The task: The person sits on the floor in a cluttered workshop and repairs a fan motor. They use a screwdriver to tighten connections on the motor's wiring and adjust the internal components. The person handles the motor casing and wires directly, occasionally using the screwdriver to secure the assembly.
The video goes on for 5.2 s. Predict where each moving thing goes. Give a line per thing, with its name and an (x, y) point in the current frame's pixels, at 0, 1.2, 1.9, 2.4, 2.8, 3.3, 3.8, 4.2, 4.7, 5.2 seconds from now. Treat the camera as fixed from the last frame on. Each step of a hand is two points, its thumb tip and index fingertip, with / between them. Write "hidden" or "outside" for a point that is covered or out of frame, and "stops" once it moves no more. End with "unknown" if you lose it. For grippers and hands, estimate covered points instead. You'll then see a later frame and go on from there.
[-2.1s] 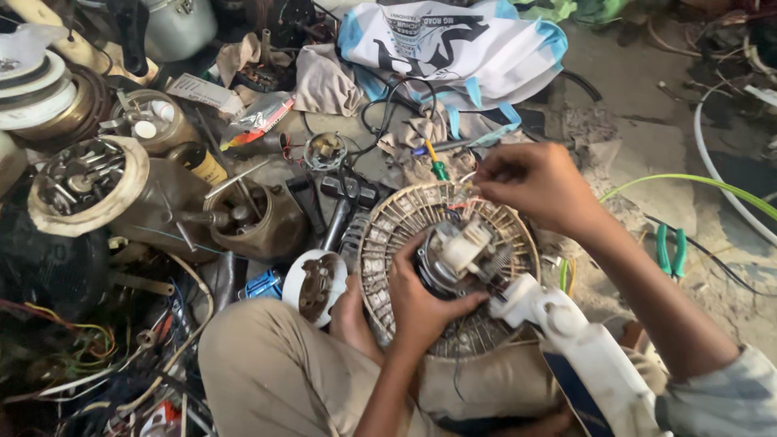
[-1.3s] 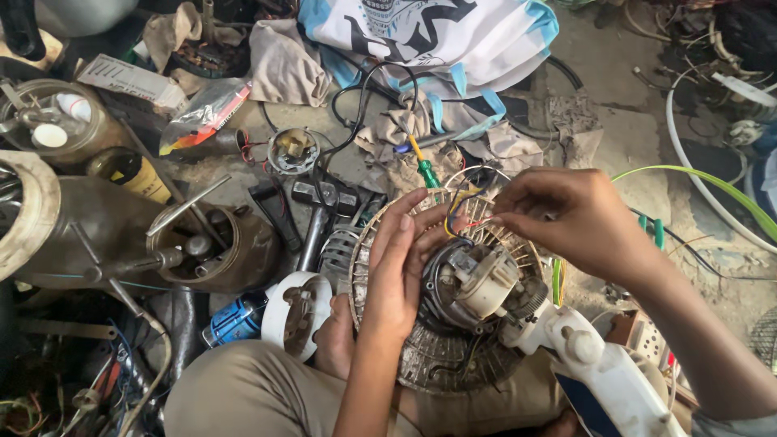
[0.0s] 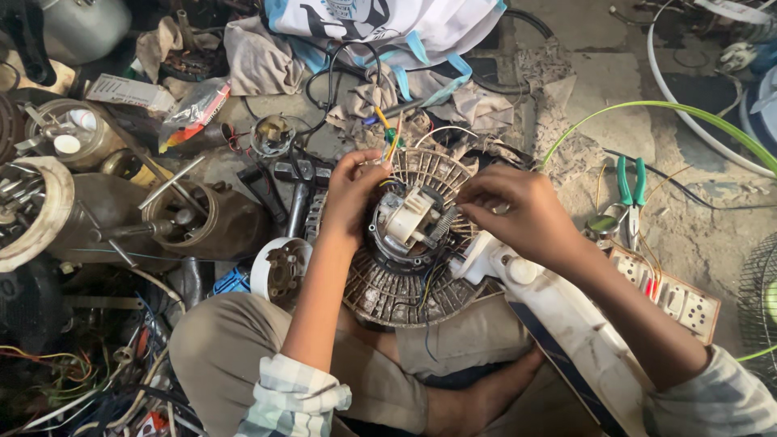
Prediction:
fan with exposed motor, round grille and white stand: (413, 231) (409, 227) (399, 216) (401, 215) (401, 215) (404, 217) (410, 220) (402, 224) (403, 227) (411, 214)
left hand: (386, 170)/(379, 157) (381, 165)/(391, 156) (370, 176)/(367, 171) (370, 176)/(368, 169) (370, 176)/(369, 170) (369, 172)/(367, 166) (383, 183)/(395, 178) (385, 187)/(392, 178) (391, 181)/(393, 182) (401, 175)/(404, 173)
right hand: (467, 210)/(464, 201) (437, 164)/(426, 149) (419, 158)/(410, 147) (420, 162)/(410, 148) (416, 165)/(406, 153) (415, 173)/(411, 158) (572, 222)/(566, 230) (536, 227)/(537, 225) (545, 198)/(538, 176) (532, 181)/(526, 173)

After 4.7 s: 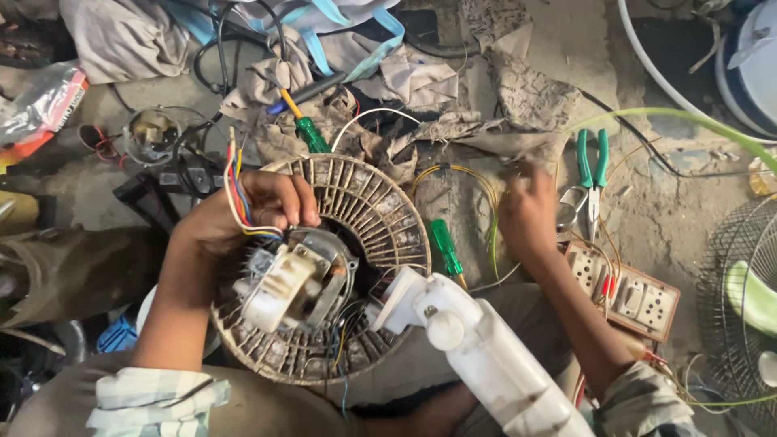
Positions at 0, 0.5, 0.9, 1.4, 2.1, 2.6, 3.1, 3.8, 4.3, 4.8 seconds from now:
fan with exposed motor, round grille and white stand: (303, 282) (312, 265) (307, 272) (309, 273) (281, 287) (284, 287) (299, 277) (303, 282) (297, 285) (304, 283)
left hand: (281, 224)/(291, 220) (293, 216)/(301, 210) (288, 218)/(300, 207) (293, 225)/(302, 213) (289, 228)/(303, 208) (289, 230)/(300, 213) (288, 222)/(301, 208) (295, 229)/(309, 208) (291, 231)/(306, 212) (292, 231)/(304, 212)
right hand: (505, 202)/(497, 176) (485, 188)/(479, 179) (369, 383)/(375, 364) (317, 363)/(308, 360) (306, 356)/(296, 352) (306, 358)/(295, 348) (320, 329)/(331, 324) (317, 337)/(329, 332) (311, 340)/(324, 337) (321, 333)/(331, 332)

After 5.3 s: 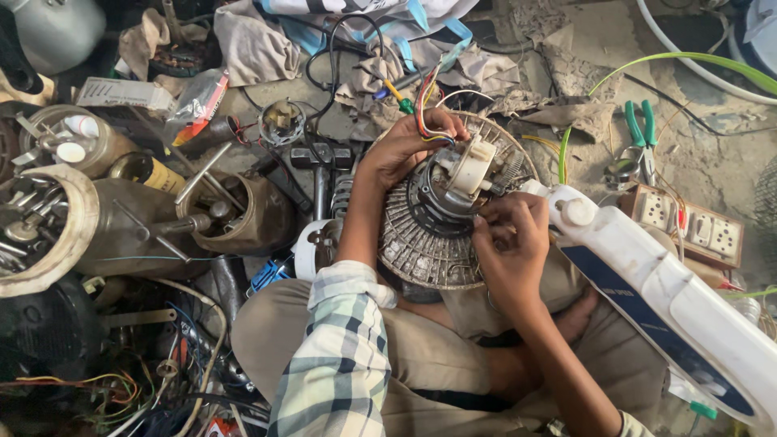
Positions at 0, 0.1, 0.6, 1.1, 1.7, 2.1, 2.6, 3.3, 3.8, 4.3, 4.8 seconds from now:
fan with exposed motor, round grille and white stand: (456, 185) (458, 185) (458, 185) (457, 187) (449, 171) (428, 174) (451, 178) (448, 165) (449, 168) (447, 163) (457, 203)
yellow-handled screwdriver: hidden hidden hidden hidden hidden (727, 428) outside (563, 190) (533, 171) (498, 178) hidden
left hand: (444, 144)/(448, 134) (444, 144)/(451, 137) (445, 145)/(451, 138) (444, 147)/(449, 142) (428, 138)/(438, 119) (411, 135)/(416, 130) (425, 131)/(434, 121) (419, 183)/(410, 157) (420, 177)/(412, 155) (416, 177)/(410, 155) (461, 196)/(447, 153)
right hand: (476, 219)/(491, 212) (472, 216)/(492, 218) (474, 218)/(492, 212) (476, 226)/(492, 211) (672, 381)/(648, 374) outside outside (567, 203)/(583, 164) (534, 183)/(563, 143) (501, 193)/(492, 156) (458, 172)/(467, 140)

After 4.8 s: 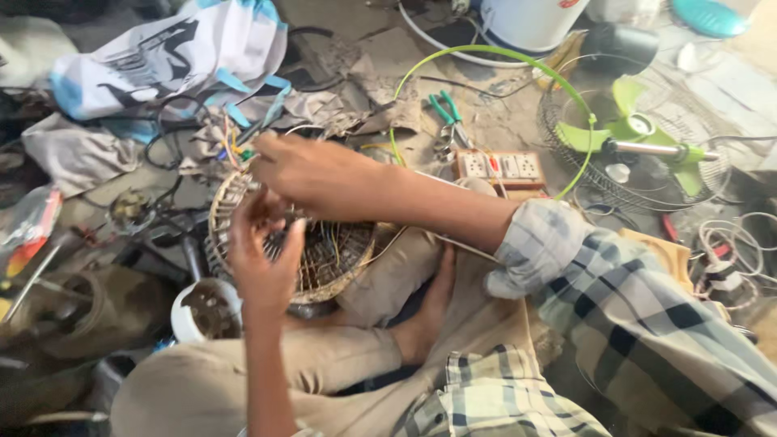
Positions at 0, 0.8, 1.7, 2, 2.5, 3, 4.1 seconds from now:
fan with exposed motor, round grille and white stand: (295, 231) (305, 230) (305, 228) (297, 225) (298, 224) (294, 216) (297, 204)
left hand: (297, 224)/(265, 193) (306, 188)/(240, 161) (319, 203)/(261, 155) (311, 201)/(264, 170) (309, 194)/(260, 162) (305, 200)/(270, 168) (244, 161)/(281, 154)
right hand: (274, 205)/(266, 176) (258, 196)/(289, 172) (308, 198)/(293, 178) (282, 208)/(266, 171) (296, 198)/(264, 179) (336, 185)/(339, 176) (337, 197)/(333, 189)

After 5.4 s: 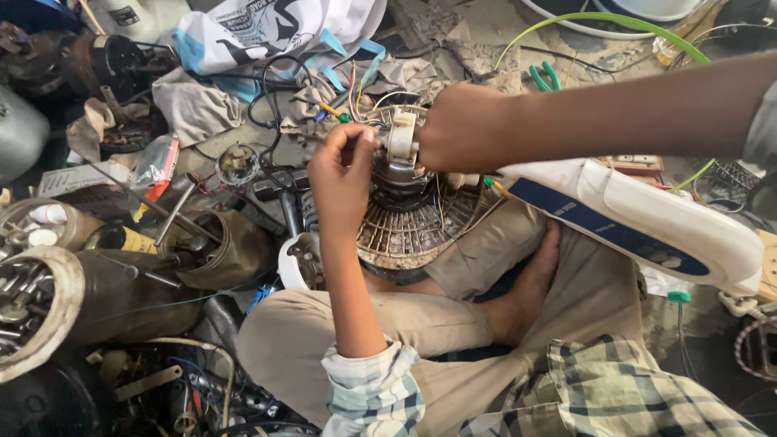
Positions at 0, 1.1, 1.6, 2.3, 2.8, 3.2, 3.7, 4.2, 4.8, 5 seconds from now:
left hand: (370, 132)/(374, 131) (415, 190)/(426, 158) (417, 189)/(431, 154) (420, 191)/(431, 159) (424, 184)/(426, 158) (426, 177)/(425, 165) (440, 162)/(429, 163) (438, 165)/(431, 161) (431, 164)/(421, 165) (433, 176)/(428, 171)
right hand: (458, 154)/(464, 145) (475, 137)/(463, 127) (463, 144)/(464, 131) (462, 143)/(451, 131) (459, 150)/(445, 143) (451, 155)/(450, 143) (454, 157)/(449, 140) (460, 152)/(459, 132) (443, 151)/(430, 138) (456, 158)/(450, 144)

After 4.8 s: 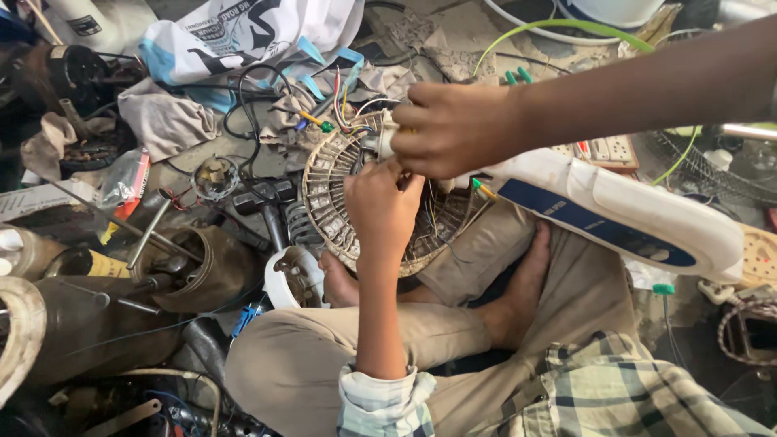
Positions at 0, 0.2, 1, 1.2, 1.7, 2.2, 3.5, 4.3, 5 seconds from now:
fan with exposed motor, round grille and white stand: (386, 170) (388, 172) (386, 168) (389, 174) (396, 173) (401, 167) (405, 183) (402, 181) (396, 174)
left hand: (421, 170)/(411, 171) (425, 182)/(418, 177) (437, 171)/(423, 162) (425, 170)/(414, 167) (427, 176)/(417, 179) (433, 173)/(419, 177) (417, 184)/(411, 189) (420, 182)/(413, 185) (417, 181)/(413, 182)
right hand: (434, 157)/(422, 144) (446, 163)/(440, 150) (434, 170)/(437, 150) (434, 161)/(434, 148) (445, 172)/(423, 151) (442, 143)/(425, 136) (426, 183)/(436, 175) stops

